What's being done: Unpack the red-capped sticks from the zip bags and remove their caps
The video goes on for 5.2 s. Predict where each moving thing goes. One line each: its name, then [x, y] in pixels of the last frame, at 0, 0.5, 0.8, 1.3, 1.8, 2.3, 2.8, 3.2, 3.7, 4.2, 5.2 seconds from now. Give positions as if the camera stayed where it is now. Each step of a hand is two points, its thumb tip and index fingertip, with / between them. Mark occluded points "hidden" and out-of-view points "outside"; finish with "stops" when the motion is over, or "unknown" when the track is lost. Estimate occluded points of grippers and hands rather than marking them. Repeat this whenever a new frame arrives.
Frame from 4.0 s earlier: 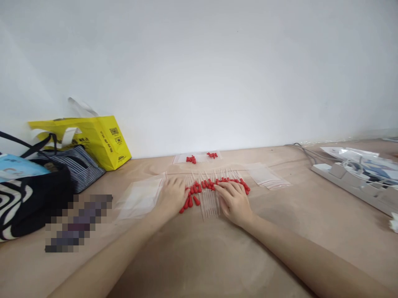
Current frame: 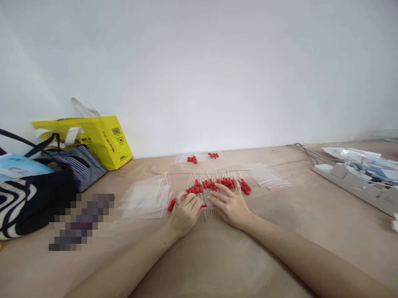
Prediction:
clear stick: [211, 206] [210, 208] [212, 209] [213, 210] [215, 207] [225, 191] [221, 202] hidden hidden hidden hidden
red cap: [203, 205] [204, 206] [206, 208] [207, 209] [200, 207] [170, 186] [181, 194] hidden hidden hidden hidden
clear stick: hidden hidden hidden hidden hidden hidden hidden hidden hidden [193, 171] [212, 204]
red cap: hidden hidden hidden hidden hidden hidden hidden hidden hidden [187, 183] [205, 203]
left hand: [205, 206]/[202, 207] [206, 205]/[207, 201] [206, 209]/[209, 207] [207, 211]/[209, 208] [200, 208]/[204, 207] [175, 186]/[174, 184] [186, 192]/[183, 194] [186, 185]/[181, 188] [188, 184]/[184, 189] [189, 179]/[186, 189] [204, 203]/[208, 198]
right hand: [211, 205]/[207, 200] [210, 206]/[207, 202] [213, 206]/[212, 208] [215, 207]/[214, 210] [219, 205]/[218, 206] [234, 196]/[226, 192] [224, 196]/[221, 197] [224, 198]/[219, 196] [225, 197]/[219, 196] [223, 192]/[219, 188] [214, 203]/[209, 199]

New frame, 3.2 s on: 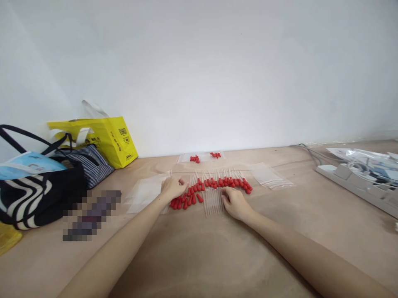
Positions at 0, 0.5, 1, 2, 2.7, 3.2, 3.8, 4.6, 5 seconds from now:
clear stick: hidden hidden [195, 170] [213, 201] [214, 205] [213, 202] [229, 189] [223, 201] hidden
red cap: hidden hidden [189, 181] [206, 200] [209, 204] [205, 202] [179, 181] hidden hidden
left hand: [188, 183]/[184, 186] [190, 182]/[186, 187] [191, 177]/[188, 187] [205, 200]/[209, 196] [207, 203]/[208, 204] [200, 201]/[204, 204] [186, 183]/[181, 184] [193, 183]/[190, 186] [188, 177]/[185, 180]
right hand: [225, 196]/[220, 194] [226, 195]/[219, 194] [224, 190]/[219, 186] [214, 200]/[210, 196] [218, 202]/[215, 204] [219, 200]/[217, 202] [237, 196]/[229, 191] [226, 195]/[220, 196] [228, 192]/[224, 193]

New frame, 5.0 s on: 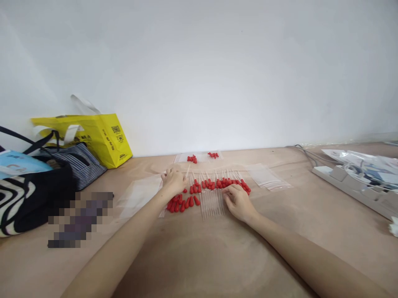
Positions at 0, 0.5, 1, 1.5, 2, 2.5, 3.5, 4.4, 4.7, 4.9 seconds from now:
clear stick: [188, 171] [208, 197] [208, 206] [211, 208] [212, 212] [220, 200] [209, 199] hidden hidden hidden
red cap: hidden hidden [201, 206] [205, 207] [206, 212] [193, 208] [199, 203] [194, 197] hidden hidden
left hand: [186, 178]/[183, 182] [203, 204]/[204, 198] [200, 207]/[204, 203] [204, 208]/[207, 207] [200, 210]/[205, 212] [193, 207]/[198, 209] [199, 203]/[198, 203] [200, 196]/[199, 196] [194, 206]/[194, 209] [194, 206]/[195, 210]
right hand: [227, 195]/[222, 195] [212, 203]/[207, 194] [213, 205]/[208, 204] [213, 207]/[211, 208] [214, 209]/[212, 211] [222, 201]/[219, 202] [206, 196]/[210, 186] [234, 194]/[231, 193] [230, 181]/[234, 183] [226, 181]/[231, 182]

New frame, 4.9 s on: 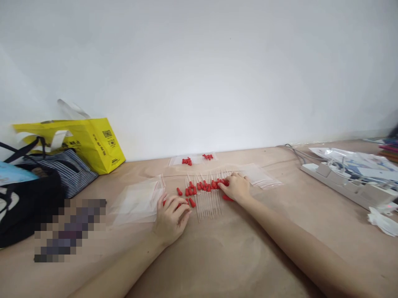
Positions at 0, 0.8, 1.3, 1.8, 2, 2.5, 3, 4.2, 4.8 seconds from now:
clear stick: hidden [192, 174] [200, 190] [201, 196] [203, 197] [204, 201] [205, 205] [204, 208] [214, 191]
red cap: [226, 183] [198, 193] [189, 203] [190, 205] [191, 205] [191, 208] [198, 204] [197, 208] [171, 185]
red-capped stick: [227, 198] [231, 211] [234, 220] [239, 214] [231, 198] hidden hidden hidden hidden
left hand: [189, 208]/[190, 212] [198, 189]/[199, 196] [190, 205]/[188, 207] [190, 207]/[189, 208] [190, 206]/[189, 208] [195, 206]/[192, 208] [197, 205]/[201, 201] [191, 207]/[199, 207] [174, 188]/[171, 184]
right hand: [220, 181]/[225, 183] [203, 200]/[203, 195] [229, 221]/[229, 208] [241, 223]/[239, 221] [234, 203]/[230, 207] [214, 199]/[210, 193] [209, 204]/[203, 205] [208, 206]/[206, 209] [217, 192]/[216, 189]

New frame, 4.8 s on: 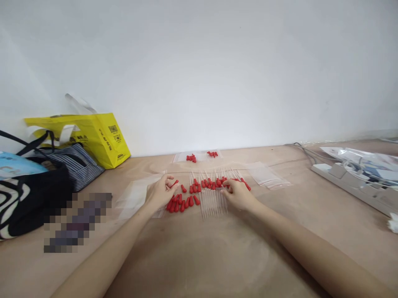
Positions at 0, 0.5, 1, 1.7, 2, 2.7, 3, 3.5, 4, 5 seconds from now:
clear stick: hidden hidden hidden [207, 197] [209, 201] [211, 203] [213, 205] [212, 204] [221, 189] [222, 199]
red cap: hidden hidden hidden hidden hidden [205, 203] [206, 204] [205, 204] [173, 179] hidden
left hand: [179, 185]/[176, 181] [188, 183]/[182, 185] unknown
right hand: [222, 190]/[221, 187] [218, 193]/[220, 189] [226, 187]/[227, 188] [217, 200]/[212, 192] [215, 202]/[210, 197] [214, 202]/[211, 201] [216, 202]/[213, 204] [215, 202]/[214, 203] [223, 189]/[221, 187] [222, 189]/[224, 187]

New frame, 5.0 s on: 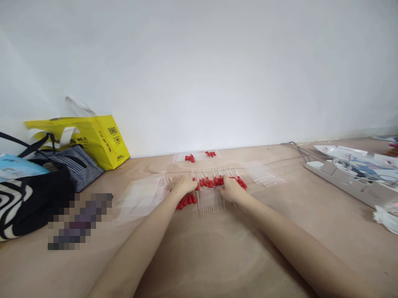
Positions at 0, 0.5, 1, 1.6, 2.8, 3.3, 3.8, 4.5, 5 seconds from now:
clear stick: hidden [207, 195] [210, 199] [211, 202] [211, 203] [221, 182] [220, 195] hidden hidden
red cap: [194, 181] [199, 196] [204, 199] [205, 201] [205, 202] [174, 178] [166, 182] hidden hidden
left hand: [197, 181]/[191, 190] [197, 198]/[197, 196] [203, 200]/[207, 196] [201, 200]/[207, 199] [201, 202]/[207, 202] [177, 180]/[176, 179] [174, 182]/[169, 186] [193, 198]/[194, 196] [189, 195]/[189, 198]
right hand: [219, 187]/[222, 185] [212, 197]/[207, 189] [212, 199]/[206, 197] [215, 199]/[210, 201] [213, 200]/[211, 202] [222, 186]/[219, 184] [219, 193]/[222, 185] [220, 188]/[221, 181] [215, 181]/[220, 183]

